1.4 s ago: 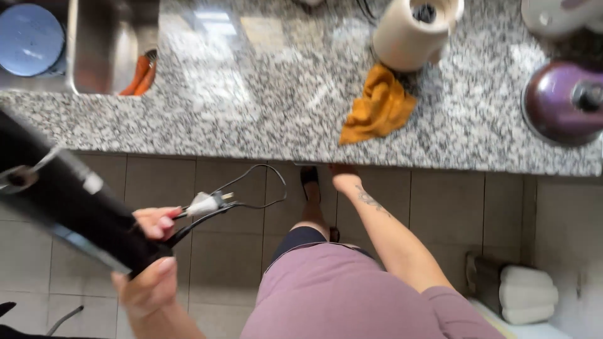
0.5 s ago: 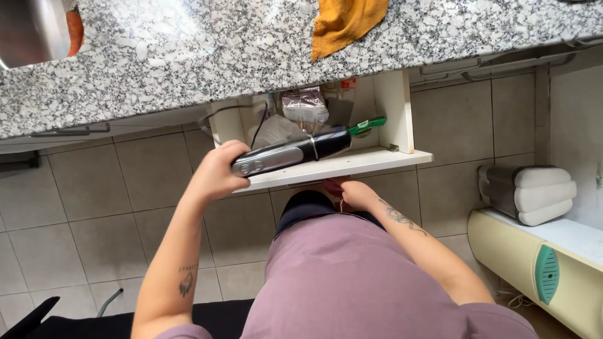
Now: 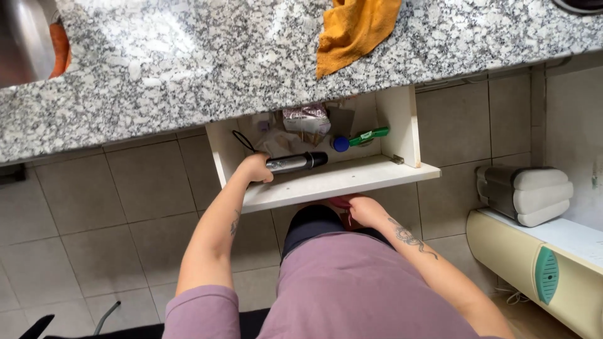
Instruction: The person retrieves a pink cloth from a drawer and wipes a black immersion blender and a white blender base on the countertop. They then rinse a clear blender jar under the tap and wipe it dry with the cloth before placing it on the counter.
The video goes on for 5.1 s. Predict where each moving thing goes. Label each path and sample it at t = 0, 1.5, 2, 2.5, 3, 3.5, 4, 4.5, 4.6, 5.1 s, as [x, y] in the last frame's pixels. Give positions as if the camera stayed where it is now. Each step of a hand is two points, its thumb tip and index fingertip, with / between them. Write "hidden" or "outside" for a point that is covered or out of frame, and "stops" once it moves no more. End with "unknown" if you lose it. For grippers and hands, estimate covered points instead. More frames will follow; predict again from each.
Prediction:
black immersion blender: [287, 164] [306, 135] [306, 135] hidden hidden hidden hidden hidden hidden hidden
white drawer: [320, 155] [320, 155] [309, 141] hidden hidden hidden hidden hidden hidden hidden
pink cloth: [341, 202] [370, 203] [371, 125] [399, 16] outside outside outside outside outside outside
left hand: [265, 182]/[269, 164] [276, 170]/[285, 174] [291, 179]/[277, 181] [297, 65]/[303, 64] outside outside outside outside outside outside
right hand: [352, 208]/[354, 212] [375, 209]/[369, 199] [387, 128]/[379, 118] [427, 17]/[433, 19] outside outside outside outside outside outside

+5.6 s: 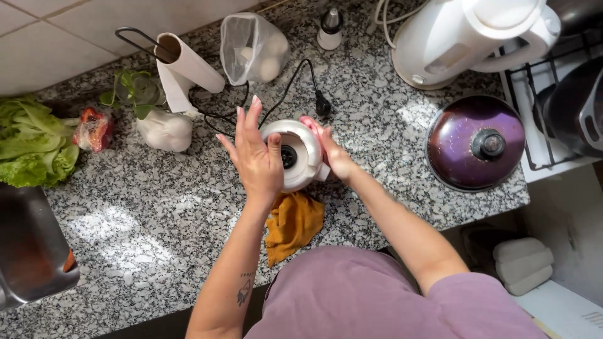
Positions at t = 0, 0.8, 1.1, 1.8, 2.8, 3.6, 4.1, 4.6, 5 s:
pink cloth: [313, 130] [319, 158] [274, 117] [312, 143] [311, 158] [281, 136] [302, 129] [305, 206] [226, 243]
white blender base: [292, 155] [284, 159] [274, 155] [277, 157] [276, 154] [272, 154] [275, 149] [268, 159] [261, 168]
left hand: [280, 133]/[259, 104] [262, 145]/[258, 119] [240, 144]/[232, 127] [263, 138]/[268, 116] [260, 130]/[262, 114] [256, 128]/[258, 114] [252, 126]/[256, 113] [272, 214]/[261, 199] [221, 243]/[223, 230]
right hand: [325, 125]/[297, 118] [291, 195]/[311, 161] [295, 136]/[281, 117] [287, 183]/[308, 149] [278, 222]/[296, 162] [280, 182]/[283, 125] [286, 178]/[303, 134] [317, 204]/[311, 190] [300, 188]/[242, 146]

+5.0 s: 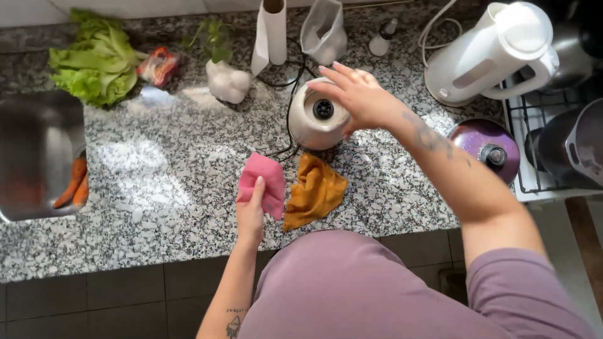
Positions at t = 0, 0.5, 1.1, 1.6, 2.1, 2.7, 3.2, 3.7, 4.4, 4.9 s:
pink cloth: [262, 184] [243, 194] [284, 160] [287, 151] [310, 98] [277, 156] [301, 99] [285, 106] [342, 190] [313, 212]
white blender base: [318, 115] [313, 124] [296, 132] [300, 130] [296, 129] [296, 129] [294, 130] [297, 131] stops
left hand: [261, 178]/[259, 174] [225, 193]/[238, 193] [301, 180]/[273, 144] [287, 150]/[265, 131] [296, 99]/[305, 102] [281, 153]/[268, 137] [295, 104]/[303, 103] [282, 102]/[290, 102] [324, 190]/[327, 183] [313, 199]/[313, 194]
right hand: [347, 138]/[314, 87] [324, 155]/[302, 92] [294, 121]/[308, 98] [297, 89]/[306, 97] [297, 84]/[303, 88] [294, 84]/[300, 84] [296, 85]/[304, 79] [298, 84]/[306, 81] [323, 78]/[322, 77] [319, 207]/[317, 199]

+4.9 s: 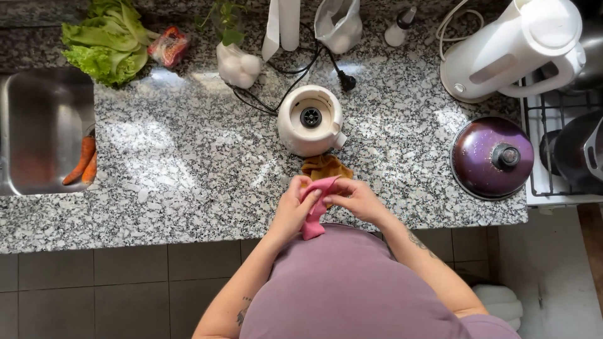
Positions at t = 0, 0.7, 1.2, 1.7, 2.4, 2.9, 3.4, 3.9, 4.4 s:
pink cloth: [316, 202] [211, 161] [182, 170] [182, 170] [182, 170] [182, 170] [182, 170] [200, 167] [257, 157]
white blender base: [310, 121] [296, 117] stops
orange cloth: [326, 169] [326, 169] [308, 172] [276, 143] [273, 153] [270, 151] [268, 158] [271, 177] [271, 177]
left hand: [317, 189]/[317, 185] [226, 176]/[200, 171] [284, 178]/[280, 181] [275, 151]/[267, 147] [277, 146]/[271, 143] [281, 145]/[277, 145] [287, 158]/[288, 157] [200, 165]/[180, 164] [279, 169]/[266, 146]
right hand: [322, 198]/[321, 190] [301, 153]/[272, 106] [278, 154]/[264, 98] [285, 162]/[263, 99] [291, 156]/[268, 97] [292, 156]/[270, 96] [289, 156]/[268, 97] [279, 157]/[270, 96] [282, 153]/[273, 95]

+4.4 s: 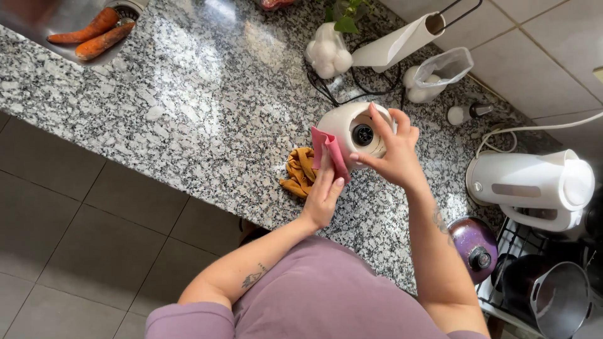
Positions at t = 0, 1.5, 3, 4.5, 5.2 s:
pink cloth: [331, 153] [369, 95] [335, 151] [250, 88] [250, 88]
left hand: [341, 176]/[335, 146] [371, 74]/[390, 92] [342, 171]/[337, 147] [223, 254]/[230, 270] [102, 306]/[111, 297]
right hand: [346, 161]/[371, 106] [349, 149]/[387, 96] [350, 154]/[389, 109] [291, 247]/[286, 234] [114, 279]/[101, 271]

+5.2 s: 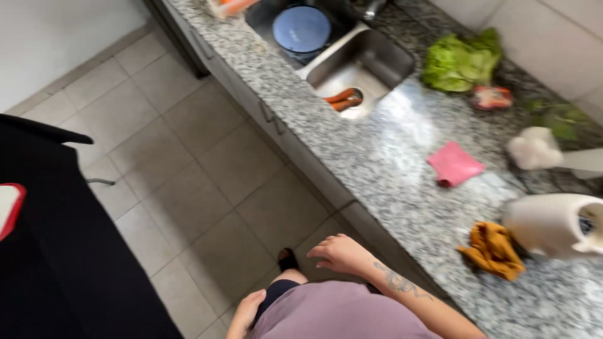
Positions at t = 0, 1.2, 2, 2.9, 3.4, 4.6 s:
left hand: [264, 292]/[265, 289] [176, 26]/[187, 31] outside outside outside outside
right hand: [319, 267]/[310, 257] outside outside outside outside outside

